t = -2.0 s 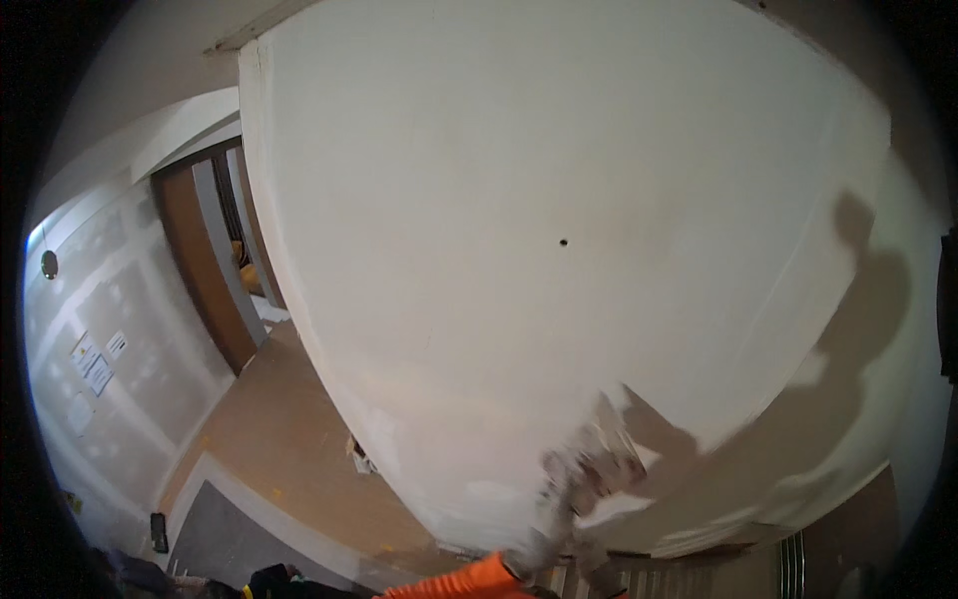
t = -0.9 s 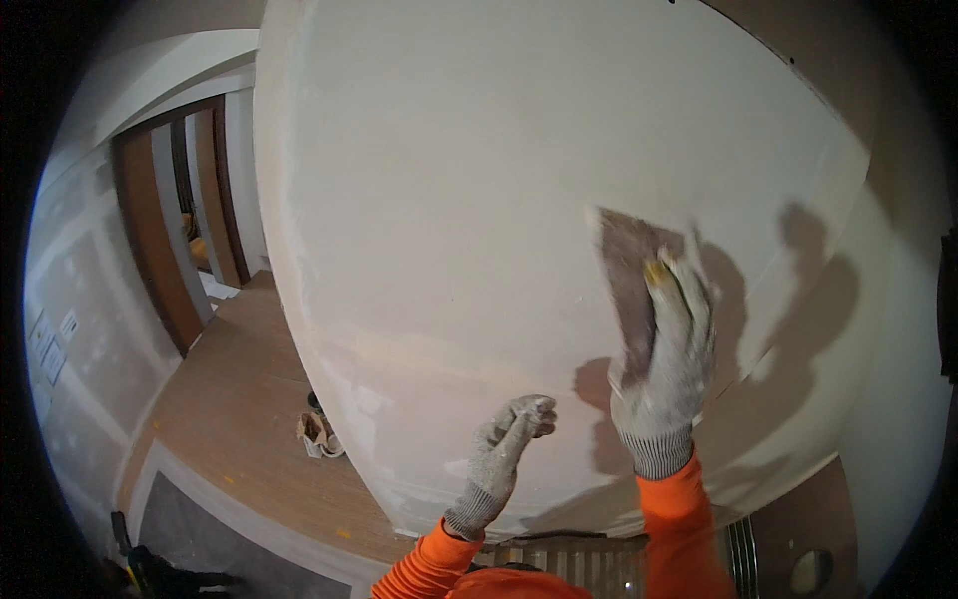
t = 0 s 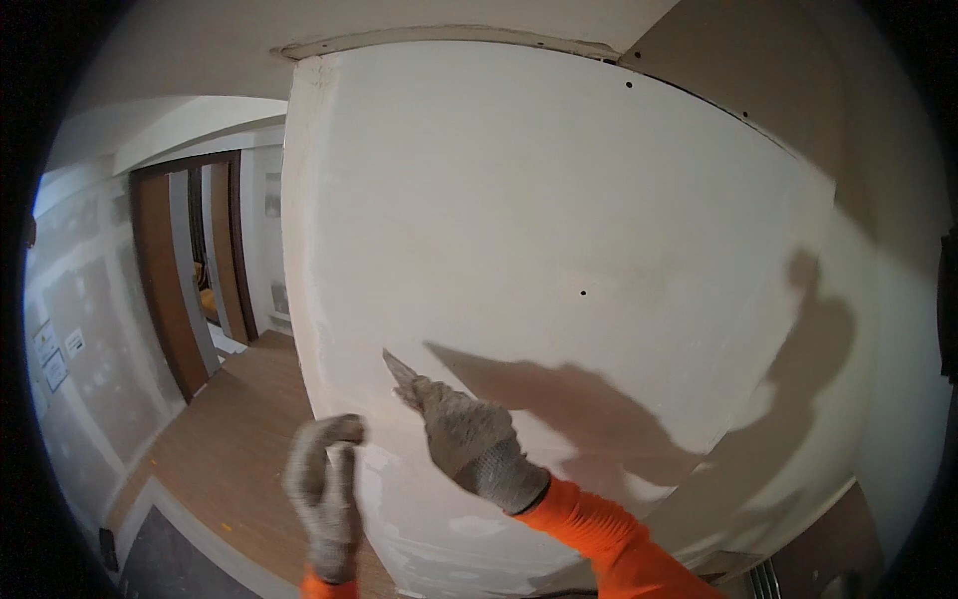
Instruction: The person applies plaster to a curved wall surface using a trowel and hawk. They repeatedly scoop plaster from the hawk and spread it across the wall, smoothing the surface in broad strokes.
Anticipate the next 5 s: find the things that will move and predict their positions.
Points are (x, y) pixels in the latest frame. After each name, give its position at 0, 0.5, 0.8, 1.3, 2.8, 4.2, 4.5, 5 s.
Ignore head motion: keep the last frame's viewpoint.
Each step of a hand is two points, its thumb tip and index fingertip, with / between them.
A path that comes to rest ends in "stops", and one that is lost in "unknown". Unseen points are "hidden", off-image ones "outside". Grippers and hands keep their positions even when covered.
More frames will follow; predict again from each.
wide red plaster spreader: (406, 379) (332, 481) (349, 485) outside hidden hidden hidden hidden
right hand: (435, 415)/(432, 386) (380, 495)/(347, 487) (358, 465)/(349, 463) outside outside unknown

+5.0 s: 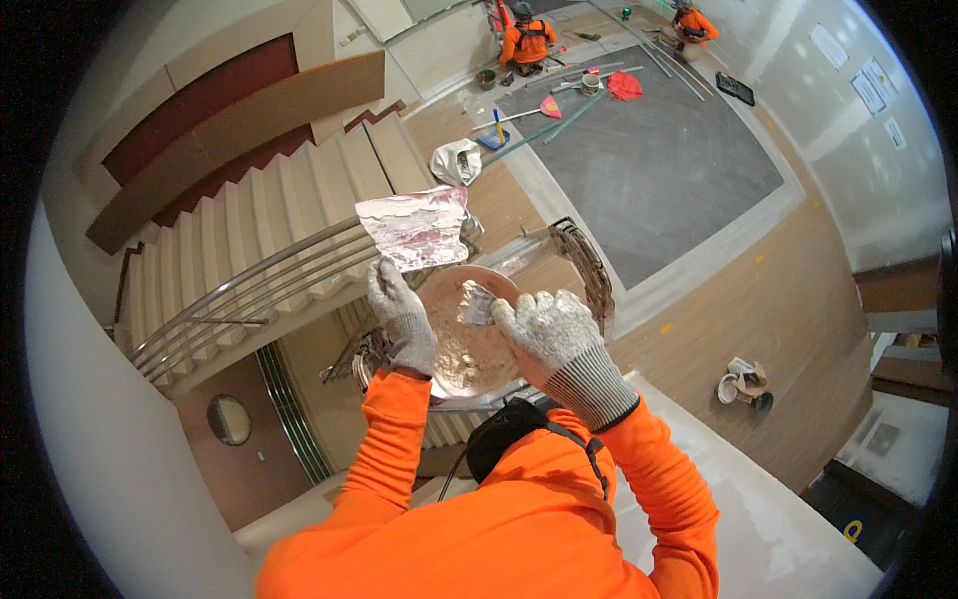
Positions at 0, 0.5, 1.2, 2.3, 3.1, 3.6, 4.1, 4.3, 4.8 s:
wide red plaster spreader: (415, 228) (426, 229) (420, 222) (487, 291) (476, 289) (490, 302) (471, 279) (447, 244) (576, 241)
metal putty knife: (482, 305) (500, 316) (527, 333) (558, 270) (525, 305) (560, 317) (541, 325) (490, 332) hidden
left hand: (376, 264)/(389, 262) (395, 257)/(402, 260) (364, 253)/(380, 240) (439, 251)/(453, 235) (429, 253)/(446, 240) (456, 255)/(464, 259) (419, 243)/(438, 216) (397, 240)/(410, 203) (525, 281)/(527, 215)
right hand: (518, 334)/(516, 316) (493, 348)/(498, 340) (582, 322)/(566, 343) (608, 293)/(599, 257) (583, 305)/(579, 328) (610, 310)/(609, 333) (583, 327)/(582, 328) (534, 339)/(526, 315) (589, 391)/(611, 327)

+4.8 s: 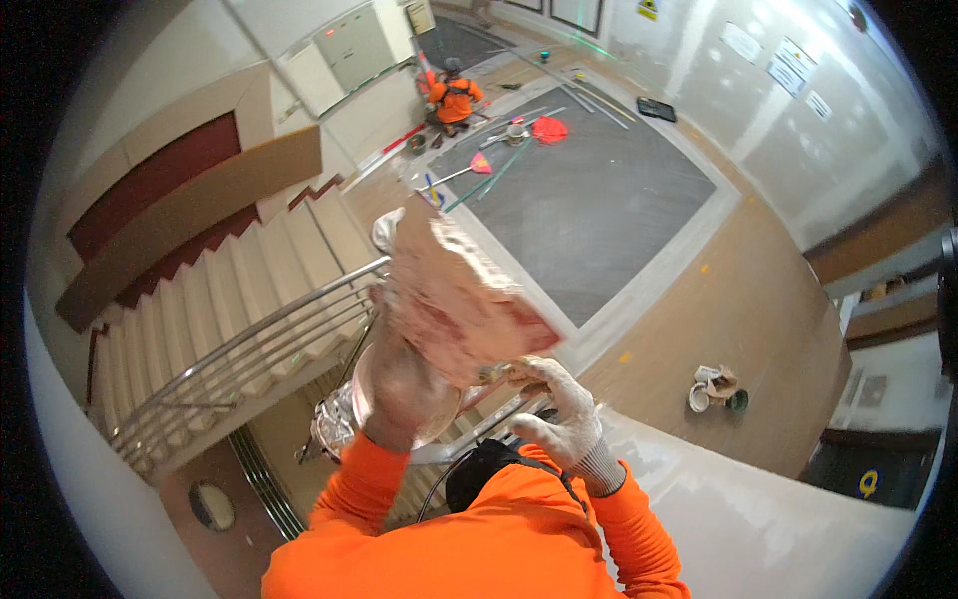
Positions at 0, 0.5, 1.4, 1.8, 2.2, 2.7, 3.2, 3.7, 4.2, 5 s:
wide red plaster spreader: (461, 299) (770, 421) outside hidden hidden hidden hidden hidden hidden outside
left hand: (422, 340)/(419, 285) (704, 425)/(720, 394) unknown
right hand: (504, 424)/(518, 366) (728, 462)/(751, 448) unknown

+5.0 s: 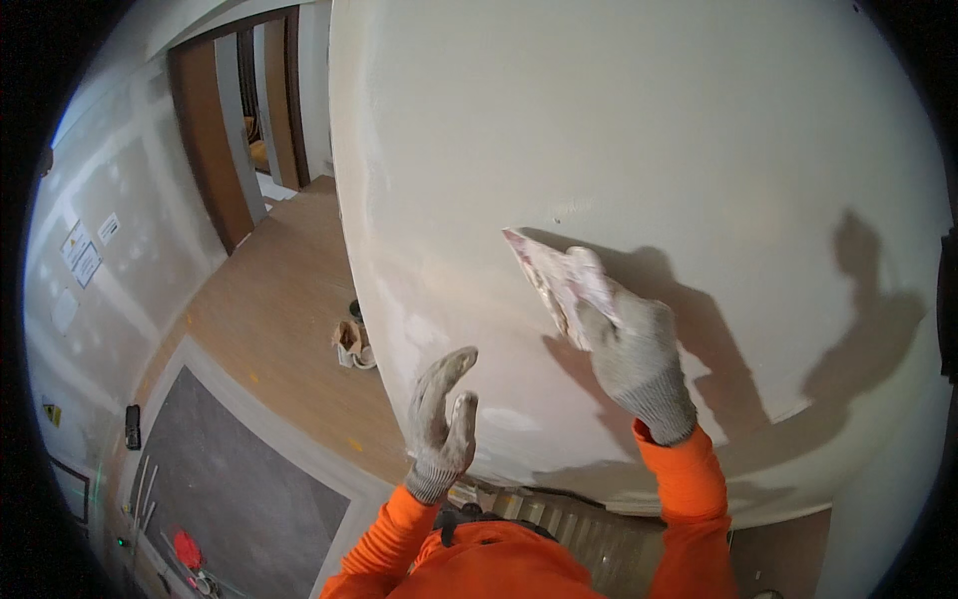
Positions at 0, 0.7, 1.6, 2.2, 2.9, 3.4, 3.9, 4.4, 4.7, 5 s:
wide red plaster spreader: (566, 288) (704, 328) (669, 367) (669, 375) (673, 386) (694, 388) (698, 389) (812, 326) (772, 217) (669, 275)
left hand: (465, 391)/(462, 359) (555, 299)/(549, 226) (636, 339)/(640, 290) (637, 344)/(642, 292) (632, 368)/(638, 294) (614, 367)/(621, 306) (600, 355)/(627, 333) (506, 373)/(500, 360) (543, 391)/(540, 380) (539, 387)/(538, 376)
right hand: (581, 301)/(585, 279) (734, 349)/(736, 312) (695, 381)/(693, 363) (692, 388)/(690, 363) (690, 413)/(698, 378) (717, 403)/(726, 374) (720, 414)/(731, 388) (800, 386)/(811, 362) (776, 283)/(804, 221) (673, 333)/(682, 276)

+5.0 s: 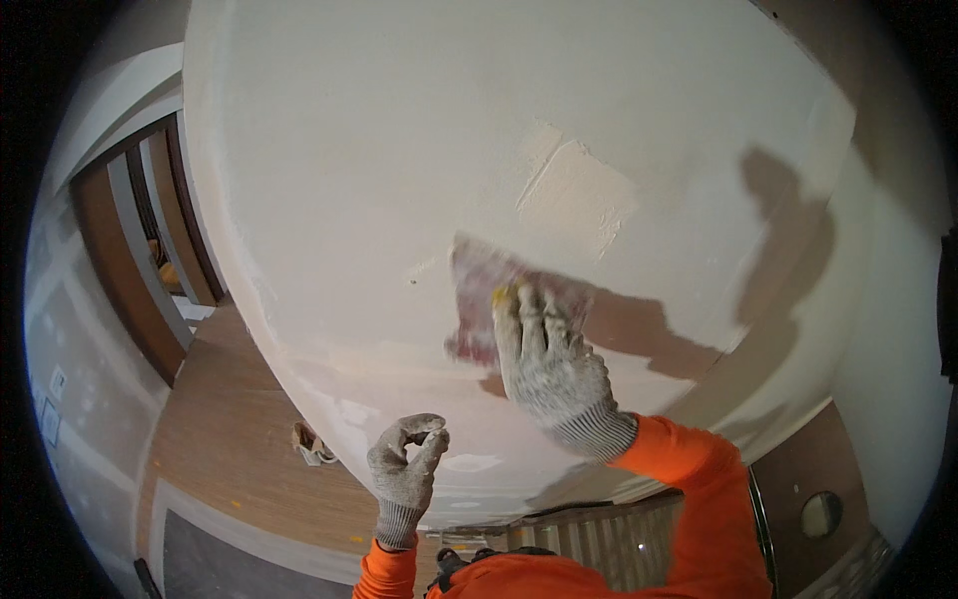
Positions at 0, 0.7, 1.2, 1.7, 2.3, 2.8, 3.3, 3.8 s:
wide red plaster spreader: (501, 299) (459, 294) (516, 220) (557, 173) (518, 210) (437, 353) (424, 381) (610, 444)
left hand: (437, 433)/(434, 424) (465, 436)/(465, 427) (433, 433)/(430, 420) (434, 432)/(434, 423) (456, 456)/(457, 447) (472, 539)/(475, 522) (414, 499)/(419, 498) (384, 376)/(385, 369)
right hand: (528, 347)/(511, 297) (502, 364)/(502, 297) (543, 277)/(541, 217) (591, 238)/(590, 170) (550, 283)/(558, 209) (490, 396)/(475, 346) (451, 433)/(442, 396) (632, 457)/(622, 443)

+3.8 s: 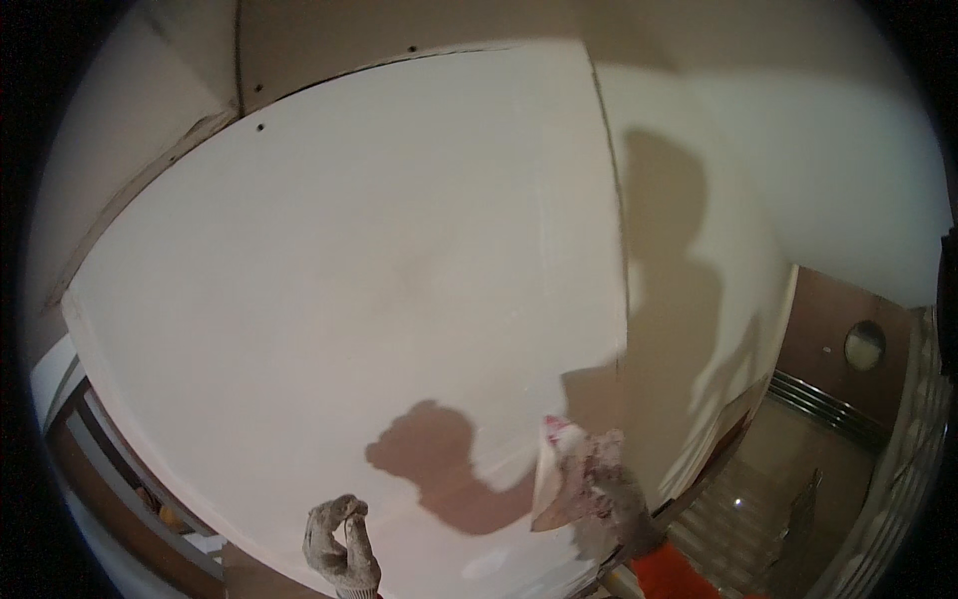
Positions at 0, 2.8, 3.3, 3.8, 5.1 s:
wide red plaster spreader: (572, 476) (618, 529) (603, 512) (607, 490) (627, 481)
right hand: (596, 476)/(584, 469) (624, 532)/(617, 538) (596, 520)/(602, 515) (597, 508)/(604, 494) (634, 479)/(634, 477)

